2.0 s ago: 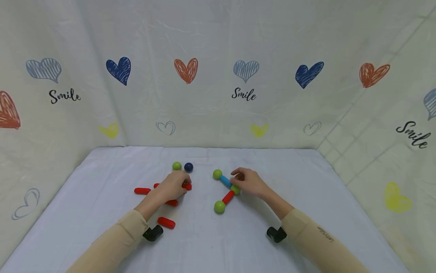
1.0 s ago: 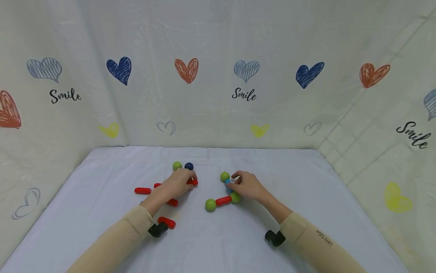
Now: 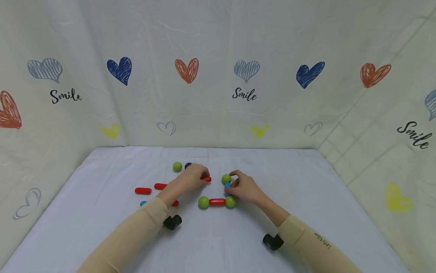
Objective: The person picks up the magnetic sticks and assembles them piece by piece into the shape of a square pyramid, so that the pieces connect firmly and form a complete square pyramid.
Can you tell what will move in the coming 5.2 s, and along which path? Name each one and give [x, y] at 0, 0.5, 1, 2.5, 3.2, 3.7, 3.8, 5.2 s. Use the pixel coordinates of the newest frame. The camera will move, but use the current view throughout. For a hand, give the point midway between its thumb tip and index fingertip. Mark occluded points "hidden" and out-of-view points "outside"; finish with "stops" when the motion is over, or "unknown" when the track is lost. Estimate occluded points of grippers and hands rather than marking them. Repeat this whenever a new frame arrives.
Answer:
red magnetic stick: [206, 180] [212, 179] stops
green magnetic ball: [178, 167] [178, 167] [178, 167] [178, 165] [178, 170] [185, 177] [186, 178] [201, 179]
left hand: [214, 182] [220, 181] [222, 181] [186, 165] [187, 170] [194, 177] [195, 178] [209, 180]

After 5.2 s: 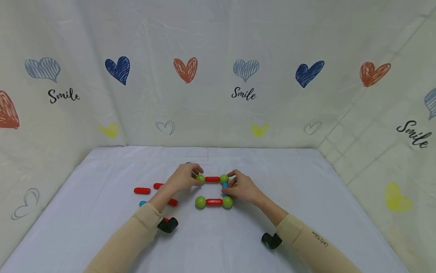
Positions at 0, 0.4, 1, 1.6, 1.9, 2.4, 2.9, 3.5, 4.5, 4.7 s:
magnetic stick and ball assembly: [225, 189] [225, 189] [226, 190] [226, 190] [227, 191] [227, 195] [226, 199] [220, 204] stops
red magnetic stick: [213, 179] [212, 179] [213, 179] [213, 179] [215, 179] [219, 181] [221, 182] [220, 186] stops
green magnetic ball: [200, 179] [200, 179] [200, 179] [201, 179] [203, 178] [207, 177] [212, 176] [213, 178] stops
red magnetic stick: [172, 202] [172, 202] [172, 202] [172, 202] [172, 202] [173, 198] [178, 190] [191, 181] [205, 183] [206, 183]
left hand: [209, 179] [202, 180] [190, 188] [180, 201] [179, 204] [181, 201] [186, 193] [199, 184] [212, 184] [213, 185]

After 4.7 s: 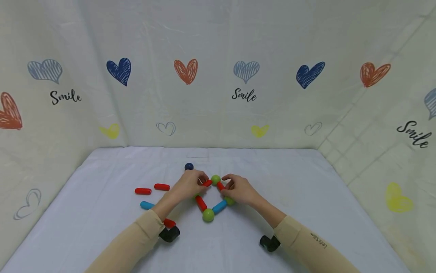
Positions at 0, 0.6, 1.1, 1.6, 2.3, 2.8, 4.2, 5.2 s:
magnetic stick and ball assembly: [219, 207] [215, 209] [211, 209] stops
red magnetic stick: [162, 187] [162, 187] [162, 187] [162, 187] [162, 187] [162, 187] [171, 180] [189, 175]
left hand: [213, 185] [216, 186] [218, 185] [215, 183] [193, 182] [177, 186] [179, 182] [196, 176]

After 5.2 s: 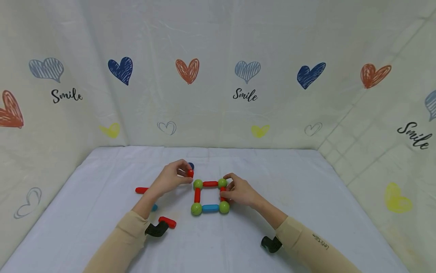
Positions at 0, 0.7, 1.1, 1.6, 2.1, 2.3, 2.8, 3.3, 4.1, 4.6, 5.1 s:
red magnetic stick: [223, 194] [223, 194] [223, 194] [223, 195] [223, 195] [224, 195] [225, 196] [226, 197] [225, 202] stops
green magnetic ball: [222, 183] [222, 183] [222, 183] [222, 183] [223, 184] [223, 184] [225, 185] [227, 186] [231, 192] [232, 196] [232, 196]
red magnetic stick: [211, 184] [211, 184] [211, 184] [211, 184] [210, 184] [211, 184] [213, 185] [215, 185] [220, 187] stops
red magnetic stick: [190, 174] [198, 175] [198, 175] [198, 176] [198, 176] [199, 176] [202, 176] [204, 175] [210, 173] stops
red magnetic stick: [168, 222] [168, 222] [168, 222] [168, 222] [168, 222] [168, 222] [168, 222] [168, 222] [172, 222] [176, 215] [179, 206]
left hand: [197, 176] [205, 175] [204, 175] [198, 177] [193, 186] [191, 192] [183, 210] [177, 221] [178, 224] [182, 217] [186, 208]
right hand: [227, 187] [227, 187] [227, 187] [227, 184] [226, 183] [227, 184] [229, 185] [231, 187] [236, 193] [237, 192] [228, 185]

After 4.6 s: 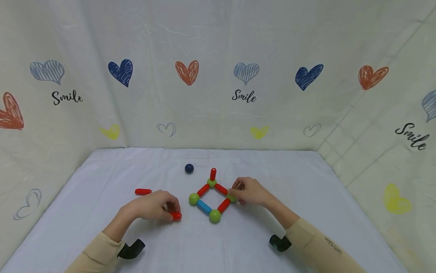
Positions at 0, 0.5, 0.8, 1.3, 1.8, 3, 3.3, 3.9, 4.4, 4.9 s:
magnetic stick and ball assembly: [204, 207] [204, 207] [204, 207] [204, 206] [203, 205] [200, 198] stops
red magnetic stick: [224, 206] [224, 205] [224, 205] [224, 209] [222, 211] [214, 211] stops
green magnetic ball: [232, 197] [231, 197] [231, 198] [234, 202] [233, 205] [228, 211] stops
red magnetic stick: [221, 190] [221, 190] [221, 189] [223, 190] [225, 192] [225, 197] [225, 197] [226, 198] stops
red magnetic stick: [213, 174] [213, 174] [213, 174] [218, 175] [222, 177] [226, 178] [226, 178] [226, 178] [227, 179] [228, 180]
red magnetic stick: [175, 216] [178, 206] [180, 203] [184, 197] [188, 190] [198, 178] [199, 178] [200, 179] stops
left hand: [181, 218] [185, 209] [188, 206] [191, 199] [196, 192] [205, 178] [206, 177] [202, 178] [191, 181] [176, 180]
right hand: [236, 193] [228, 186] [225, 186] [227, 186] [229, 188] stops

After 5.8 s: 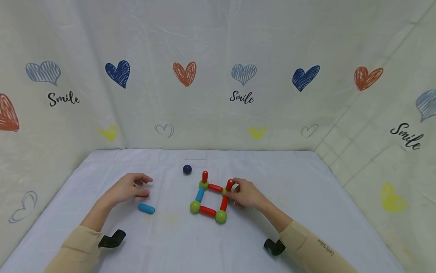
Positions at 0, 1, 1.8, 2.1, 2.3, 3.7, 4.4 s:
magnetic stick and ball assembly: [200, 195] [201, 191] [205, 187] [205, 187] [205, 187] [206, 187] [210, 186]
red magnetic stick: [208, 212] [203, 208] [199, 202] [198, 201] [198, 201] [197, 201] [198, 198]
green magnetic ball: [221, 217] [213, 217] [205, 215] [204, 215] [203, 215] [200, 216] [198, 211]
red magnetic stick: [224, 203] [221, 207] [218, 208] [216, 208] [216, 208] [213, 211] [212, 210]
red magnetic stick: [229, 185] [230, 190] [230, 195] [230, 196] [229, 196] [227, 200] [226, 202]
red magnetic stick: [204, 177] [209, 175] [216, 174] [217, 175] [217, 175] [219, 177] [223, 177]
red magnetic stick: [142, 194] [142, 192] [143, 191] [148, 188] [150, 187] [169, 182] [183, 177]
left hand: [156, 187] [154, 194] [153, 194] [157, 191] [159, 189] [177, 185] [190, 178]

